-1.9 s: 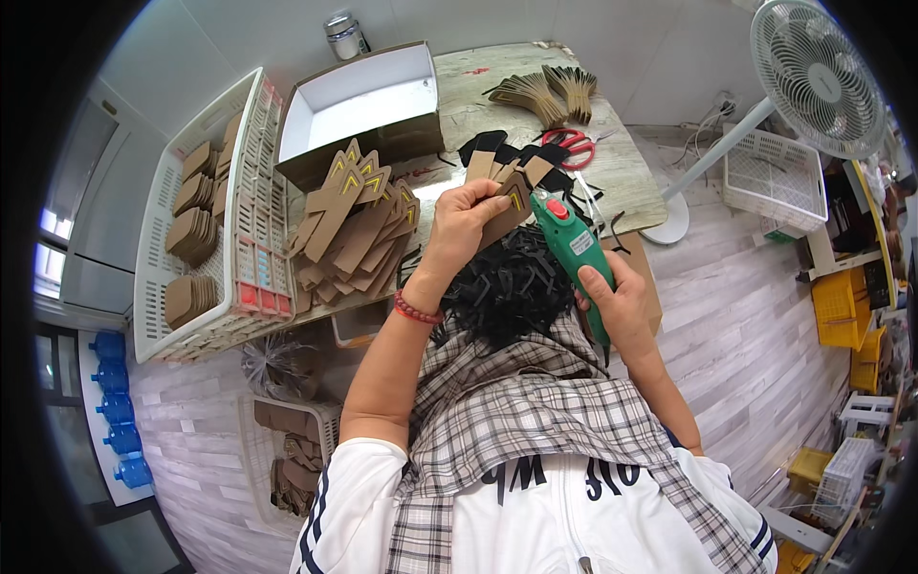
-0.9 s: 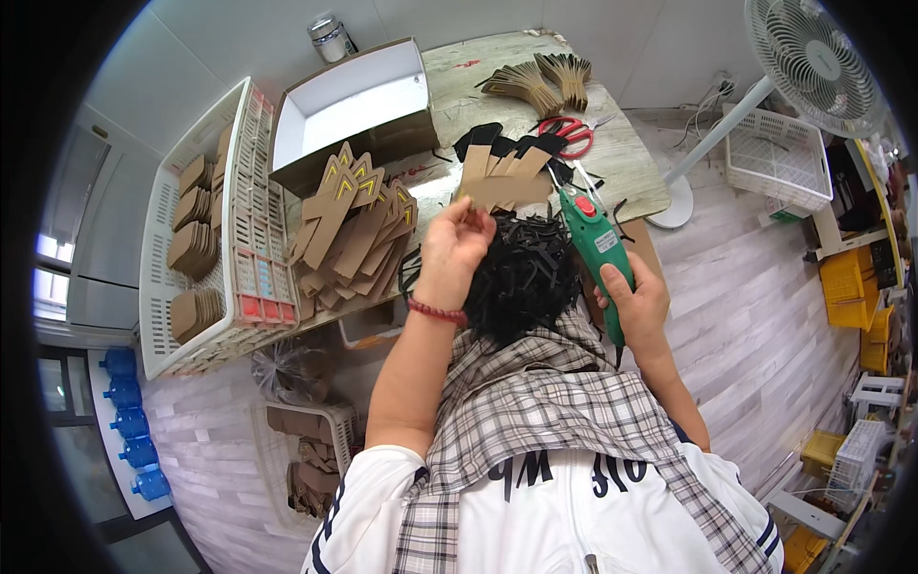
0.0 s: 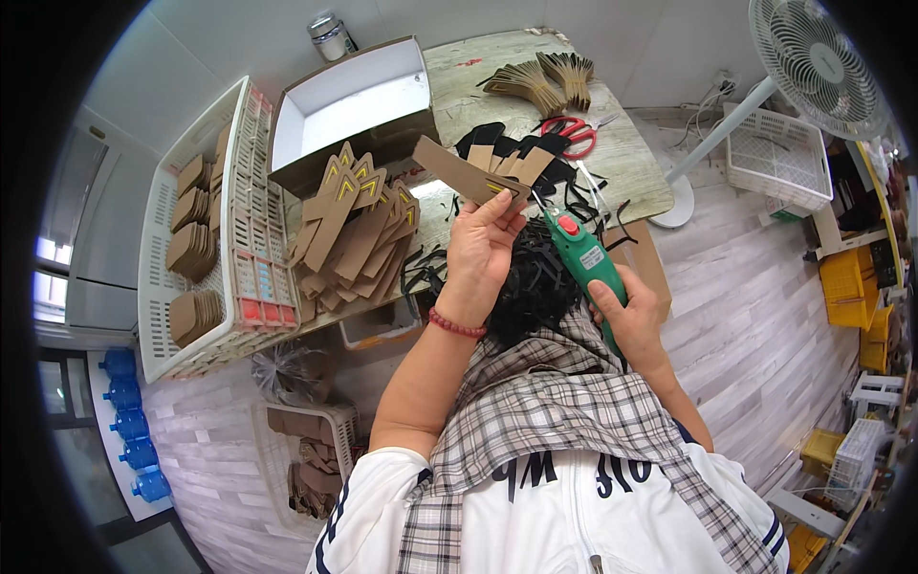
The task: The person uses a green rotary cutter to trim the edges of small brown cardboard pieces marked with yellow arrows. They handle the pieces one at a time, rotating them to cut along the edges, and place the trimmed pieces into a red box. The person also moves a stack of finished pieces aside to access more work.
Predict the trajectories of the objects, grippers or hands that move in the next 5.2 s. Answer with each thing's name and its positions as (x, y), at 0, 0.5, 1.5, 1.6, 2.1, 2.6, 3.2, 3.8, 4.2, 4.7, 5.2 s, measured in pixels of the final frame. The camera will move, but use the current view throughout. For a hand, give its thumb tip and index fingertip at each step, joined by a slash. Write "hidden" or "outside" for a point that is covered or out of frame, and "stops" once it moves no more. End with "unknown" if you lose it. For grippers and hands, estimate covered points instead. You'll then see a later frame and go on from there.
green electric cutter: (587, 258) (587, 254) (587, 256) (587, 256) (590, 246) (602, 248) (574, 221) (578, 235) (583, 233) stops
brown strip with yellow arrow: (468, 175) (471, 176) (489, 176) (490, 178) (361, 173) hidden hidden hidden hidden hidden hidden
brown strip with yellow arrow: (480, 152) (480, 152) (480, 152) (480, 152) (480, 152) (481, 150) (476, 166) (520, 198) (530, 215) (501, 200) (505, 211)
left hand: (502, 194)/(497, 184) (510, 193)/(504, 186) (522, 219)/(518, 208) (523, 222)/(520, 212) (398, 179)/(389, 175) (496, 151)/(474, 132) (457, 135)/(459, 131) (497, 168)/(494, 166) (514, 182)/(511, 180) (500, 175)/(503, 174) (513, 191)/(517, 192)
right hand: (591, 285)/(595, 277) (592, 279)/(593, 275) (594, 282)/(598, 274) (594, 280)/(596, 272) (595, 267)/(596, 264) (610, 270)/(609, 275) (581, 246)/(583, 248) (582, 259)/(582, 257) (587, 255)/(587, 254) (589, 262)/(587, 255) (592, 262)/(590, 255)

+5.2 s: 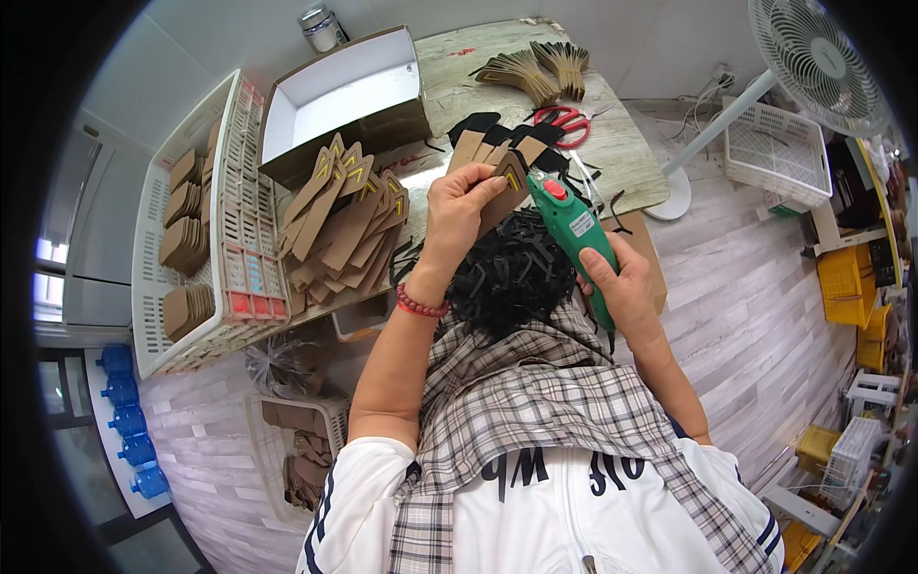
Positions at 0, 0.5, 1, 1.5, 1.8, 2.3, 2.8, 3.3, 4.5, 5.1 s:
green electric cutter: (577, 228) (583, 231) (567, 237) (592, 240) (592, 246) (569, 245) (559, 250) (568, 243) (571, 245) (573, 253)
brown strip with yellow arrow: (493, 201) (480, 203) (458, 207) (313, 186) stops
brown strip with yellow arrow: (473, 204) (473, 204) (473, 204) (473, 204) (475, 193) (437, 199) (500, 211) (519, 227) (492, 229) (465, 226)
left hand: (502, 180)/(506, 182) (496, 186)/(497, 186) (474, 195)/(471, 190) (474, 185)/(459, 169) (480, 197)/(471, 191) (417, 175)/(423, 176) (473, 183)/(473, 181) (500, 199)/(501, 199) (497, 213)/(497, 212) (478, 214)/(471, 209)
right hand: (582, 253)/(581, 246) (592, 254)/(590, 256) (575, 262)/(576, 251) (597, 261)/(595, 263) (599, 268)/(597, 269) (575, 267)/(575, 265) (565, 272)/(569, 267) (572, 266)/(574, 263) (578, 268)/(578, 261) (582, 279)/(582, 266)

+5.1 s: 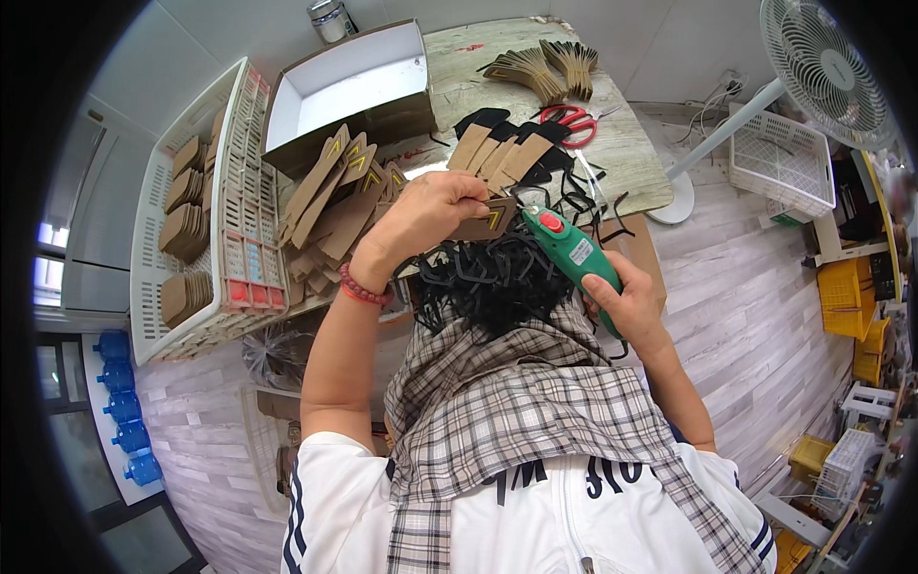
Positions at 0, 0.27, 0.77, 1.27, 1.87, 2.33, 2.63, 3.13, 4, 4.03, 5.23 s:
green electric cutter: (575, 253) (569, 250) (589, 247) (574, 217) (578, 228) (581, 226) (577, 231) (586, 231) (601, 232) (604, 232) (570, 225)
brown strip with yellow arrow: (468, 221) (398, 192) (342, 191) (342, 191) (342, 191) (342, 191) (342, 191) (342, 191) hidden hidden hidden
brown strip with yellow arrow: (470, 143) (470, 143) (480, 136) (483, 158) (525, 191) (521, 209) (497, 185) (506, 199) (340, 194) stops
left hand: (481, 210)/(474, 204) (417, 179)/(414, 171) (498, 130)/(484, 118) (471, 127)/(475, 123) (504, 159)/(503, 157) (513, 175)/(513, 171) (495, 160)/(502, 155) (509, 179)/(512, 176) (434, 135)/(425, 123) (466, 140)/(457, 127) (490, 145)/(487, 144)
right hand: (583, 278)/(584, 266) (575, 275)/(574, 262) (595, 269)/(594, 265) (579, 238)/(580, 241) (580, 249)/(580, 248) stops

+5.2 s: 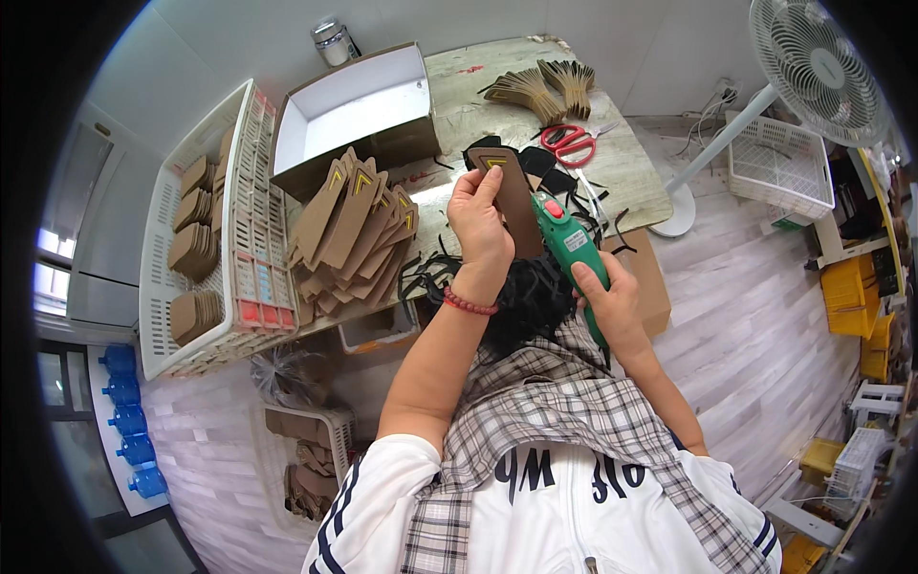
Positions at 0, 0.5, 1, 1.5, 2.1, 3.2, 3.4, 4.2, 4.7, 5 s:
green electric cutter: (572, 244) (584, 239) (586, 245) (588, 248) (591, 247) (565, 245) (567, 244) (607, 249) (599, 239) (571, 242)
brown strip with yellow arrow: (515, 202) (533, 220) (508, 203) (508, 205) (512, 218) (484, 215) (495, 217) (348, 220) stops
brown strip with yellow arrow: hidden hidden hidden hidden hidden hidden hidden (490, 175) (494, 179) (497, 198)
left hand: (493, 168)/(489, 168) (518, 186)/(516, 184) (507, 179)/(510, 180) (511, 183)/(516, 185) (523, 200)/(525, 199) (479, 184)/(483, 182) (489, 188)/(493, 187) (514, 170)/(503, 160) (487, 154)/(489, 149) (476, 163)/(473, 161)
right hand: (575, 265)/(577, 264) (587, 262)/(585, 259) (592, 268)/(590, 266) (593, 272)/(591, 268) (595, 271)/(593, 266) (570, 268)/(572, 265) (571, 267)/(573, 268) (612, 271)/(609, 271) (601, 258)/(599, 260) (575, 264)/(578, 263)

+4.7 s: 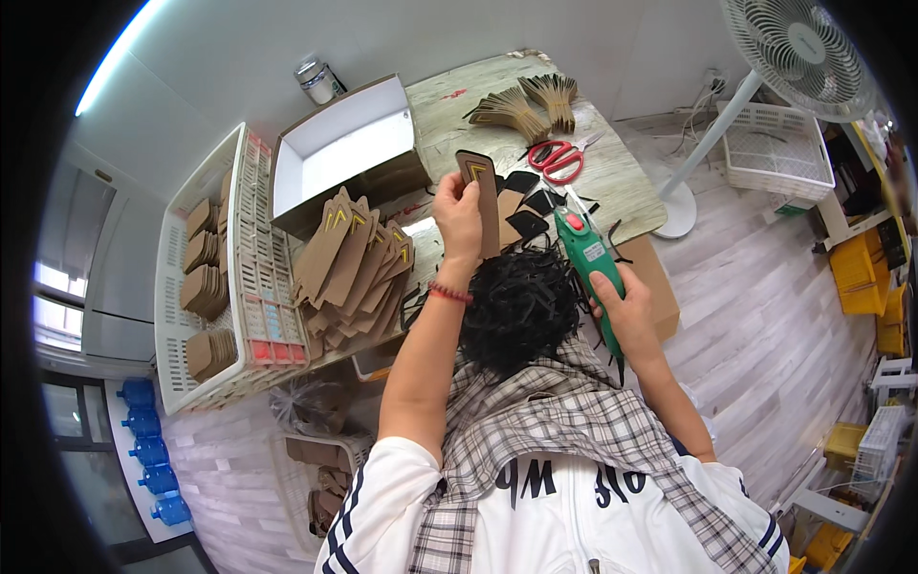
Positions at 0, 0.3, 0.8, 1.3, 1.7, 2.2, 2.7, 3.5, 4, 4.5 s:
green electric cutter: (590, 255) (561, 263) (567, 263) (572, 264) (571, 270) (572, 266) (578, 273) (604, 274) (572, 266) (564, 272)
brown strip with yellow arrow: (483, 205) (485, 226) (517, 239) (505, 252) (488, 239) (496, 254) (469, 248) hidden hidden hidden
brown strip with yellow arrow: hidden hidden hidden hidden hidden hidden hidden (508, 220) (478, 224) (503, 236)
left hand: (474, 182)/(476, 177) (461, 194)/(459, 192) (490, 208)/(488, 206) (495, 219)/(494, 213) (485, 215)/(491, 212) (503, 232)/(507, 231) (488, 233)/(486, 229) (522, 225)/(516, 210) (470, 197)/(470, 188) (478, 210)/(473, 205)
right hand: (593, 275)/(593, 277) (566, 285)/(570, 282) (571, 286)/(574, 283) (578, 286)/(579, 284) (578, 293)/(578, 289) (580, 291)/(579, 282) (584, 297)/(583, 285) (610, 294)/(608, 295) (577, 290)/(580, 286) (567, 295)/(573, 291)

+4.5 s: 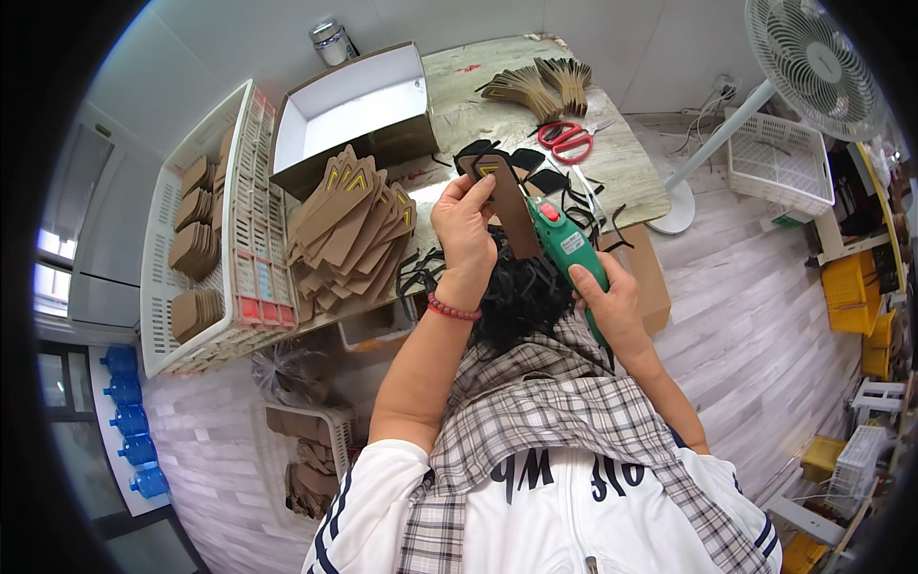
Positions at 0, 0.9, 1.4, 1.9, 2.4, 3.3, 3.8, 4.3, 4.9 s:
green electric cutter: (569, 247) (579, 239) (577, 248) (577, 250) (582, 245) (587, 252) (598, 254) (595, 256) (587, 264)
brown strip with yellow arrow: (511, 205) (530, 229) (498, 215) (494, 215) (505, 227) (466, 202) (471, 232) (492, 260) (444, 235)
left hand: (488, 176)/(484, 171) (514, 197)/(513, 190) (494, 187)/(491, 177) (494, 190)/(496, 185) (507, 203)/(512, 196) (498, 191)/(502, 186) (444, 186)/(445, 180) (453, 243)/(449, 220) (468, 268)/(471, 256)
right hand: (572, 270)/(577, 267) (583, 263)/(583, 261) (580, 271)/(581, 265) (580, 272)/(581, 266) (587, 269)/(586, 268) (592, 278)/(594, 266) (602, 277)/(600, 273) (598, 280)/(597, 276) (589, 289)/(590, 281)

